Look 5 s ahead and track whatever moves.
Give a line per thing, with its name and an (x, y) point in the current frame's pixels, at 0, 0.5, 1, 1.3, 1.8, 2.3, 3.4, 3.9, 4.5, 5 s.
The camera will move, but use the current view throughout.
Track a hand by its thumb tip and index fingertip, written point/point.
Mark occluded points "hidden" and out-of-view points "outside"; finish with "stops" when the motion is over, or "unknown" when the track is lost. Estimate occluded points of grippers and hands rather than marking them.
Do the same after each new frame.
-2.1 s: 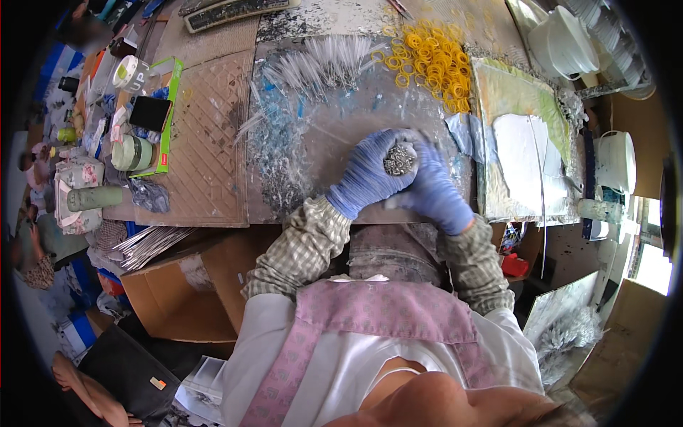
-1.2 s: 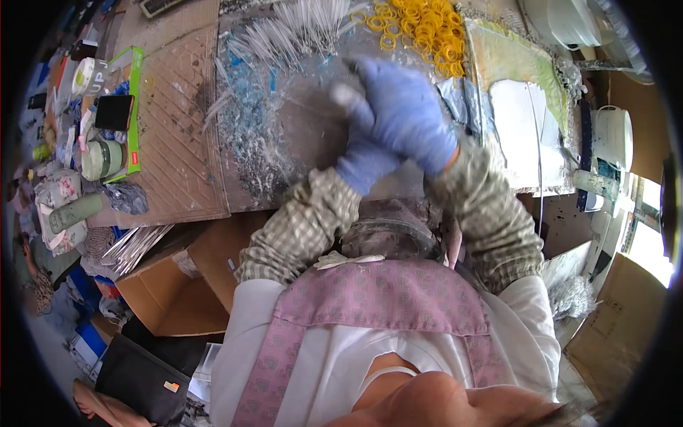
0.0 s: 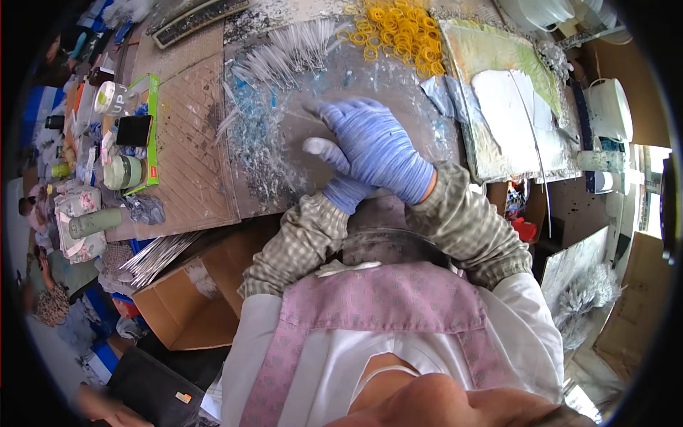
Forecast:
bundle of white bristles with metal tips: hidden hidden (214, 180) (235, 180) (350, 134) (348, 137) (370, 157) (364, 143) stops
left hand: (390, 138)/(381, 120) (365, 157)/(357, 141) (218, 159)/(202, 153) (246, 164)/(225, 156) (373, 162)/(350, 106) (383, 158)/(350, 104) (392, 179)/(375, 111) (384, 163)/(373, 108) (381, 179)/(379, 113) (387, 173)/(355, 104)
right hand: (298, 148)/(311, 101) (288, 178)/(286, 99) (331, 143)/(346, 94) (319, 248)/(299, 209) (350, 171)/(353, 114) (348, 172)/(354, 104) (356, 160)/(360, 106) (360, 179)/(355, 124) (365, 191)/(347, 129) (359, 175)/(366, 111)

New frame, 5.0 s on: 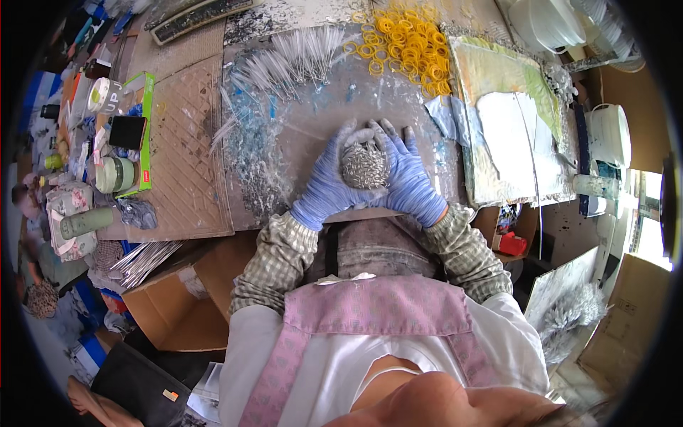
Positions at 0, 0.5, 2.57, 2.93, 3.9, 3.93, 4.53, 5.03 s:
bundle of white bristles with metal tips: (364, 165) (383, 163) hidden hidden (361, 167) (356, 167) (346, 166) (361, 175)
left hand: (387, 197)/(360, 125) (406, 190)/(386, 125) (377, 169)/(362, 131) (368, 169)/(355, 131) (380, 192)/(358, 140) (379, 195)/(356, 138) (378, 186)/(363, 130) (383, 206)/(367, 133)
right hand: (358, 194)/(369, 130) (363, 174)/(369, 143) (306, 195)/(314, 128) (327, 203)/(344, 112) (352, 192)/(358, 137) (351, 193)/(357, 136) (349, 207)/(351, 139) (358, 189)/(363, 132)

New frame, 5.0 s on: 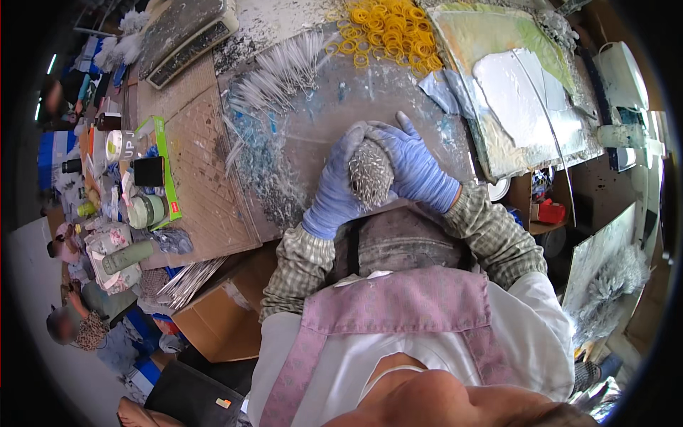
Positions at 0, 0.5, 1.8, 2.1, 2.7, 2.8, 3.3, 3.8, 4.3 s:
bundle of white bristles with metal tips: (369, 173) (355, 164) (361, 145) (366, 155) (366, 156) (365, 154) (367, 158) (366, 152) (374, 156)
left hand: (397, 200)/(362, 131) (383, 180)/(357, 133) (375, 170)/(358, 126) (377, 177)/(354, 124) (392, 166)/(361, 121) (394, 166)/(362, 121) (400, 175)/(353, 122) (403, 182)/(365, 122) (400, 172)/(364, 122)
right hand: (372, 187)/(364, 130) (374, 203)/(362, 147) (364, 191)/(362, 130) (370, 195)/(369, 127) (366, 195)/(370, 116) (365, 190)/(368, 120) (366, 190)/(364, 122) (369, 178)/(360, 129) (370, 168)/(368, 123)

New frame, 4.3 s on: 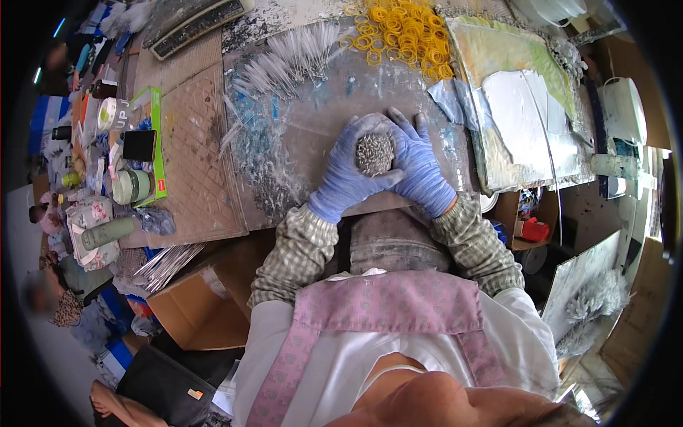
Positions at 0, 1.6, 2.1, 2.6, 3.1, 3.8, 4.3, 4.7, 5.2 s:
bundle of white bristles with metal tips: (374, 154) hidden hidden hidden (373, 155) (352, 162) (365, 156) (371, 156) (352, 152)
left hand: (399, 173)/(370, 118) (408, 158)/(397, 136) (396, 135)/(385, 112) (401, 148)/(388, 125) (388, 161)/(377, 136) (384, 173)/(371, 126) (392, 185)/(373, 111) (396, 166)/(374, 119) (376, 154)/(369, 133)
right hand: (367, 165)/(371, 120) (343, 202)/(350, 125) (330, 178)/(339, 119) (331, 202)/(332, 131) (352, 200)/(360, 107) (362, 198)/(362, 126) (369, 194)/(359, 144) (361, 171)/(363, 127) (466, 156)/(470, 125)

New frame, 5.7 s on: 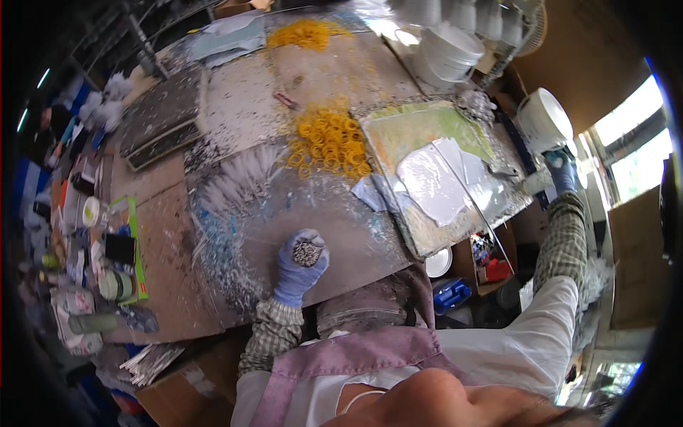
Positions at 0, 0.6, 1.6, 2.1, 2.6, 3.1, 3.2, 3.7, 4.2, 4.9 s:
bundle of white bristles with metal tips: (307, 252) (317, 253) (329, 258) (326, 252) (305, 265) (301, 261) (306, 266) (317, 252) hidden hidden
paint-stained plastic bottle: (540, 179) (527, 157) (295, 61) hidden hidden hidden hidden hidden hidden hidden
left hand: (318, 255)/(306, 239) (329, 253)/(316, 237) (339, 258)/(331, 240) (335, 250)/(320, 235) (327, 285)/(297, 231) (331, 271)/(305, 237) (335, 275)/(309, 238) (337, 256)/(320, 230) (342, 273)/(333, 251) (335, 277)/(327, 258)
right hand: (537, 155)/(552, 143) (540, 160)/(549, 149) (308, 42)/(304, 21) (323, 279)/(312, 230) (313, 290)/(297, 249) (308, 284)/(299, 239) (308, 283)/(301, 245) (314, 273)/(310, 230) (280, 304)/(270, 248) (265, 291)/(265, 239)

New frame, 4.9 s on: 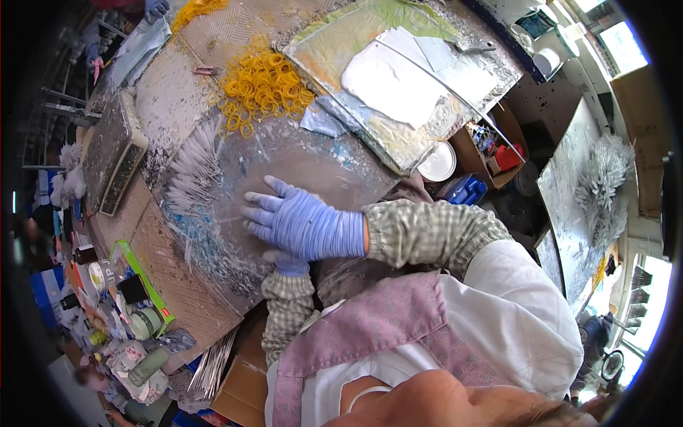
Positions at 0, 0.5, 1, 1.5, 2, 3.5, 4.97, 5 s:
long thin metal rod: (457, 95) (457, 95) (435, 89) (438, 86) (435, 92) (415, 114) (403, 121) (400, 124)
left hand: (318, 224)/(302, 206) (316, 208)/(298, 193) (307, 210)/(290, 197) stops
right hand: (250, 263)/(233, 210) (276, 260)/(247, 219) (482, 131)/(487, 131) (485, 130)/(490, 133) (489, 158)/(486, 150) (474, 160)/(476, 161) (467, 163)/(470, 165) (465, 165)/(468, 168)

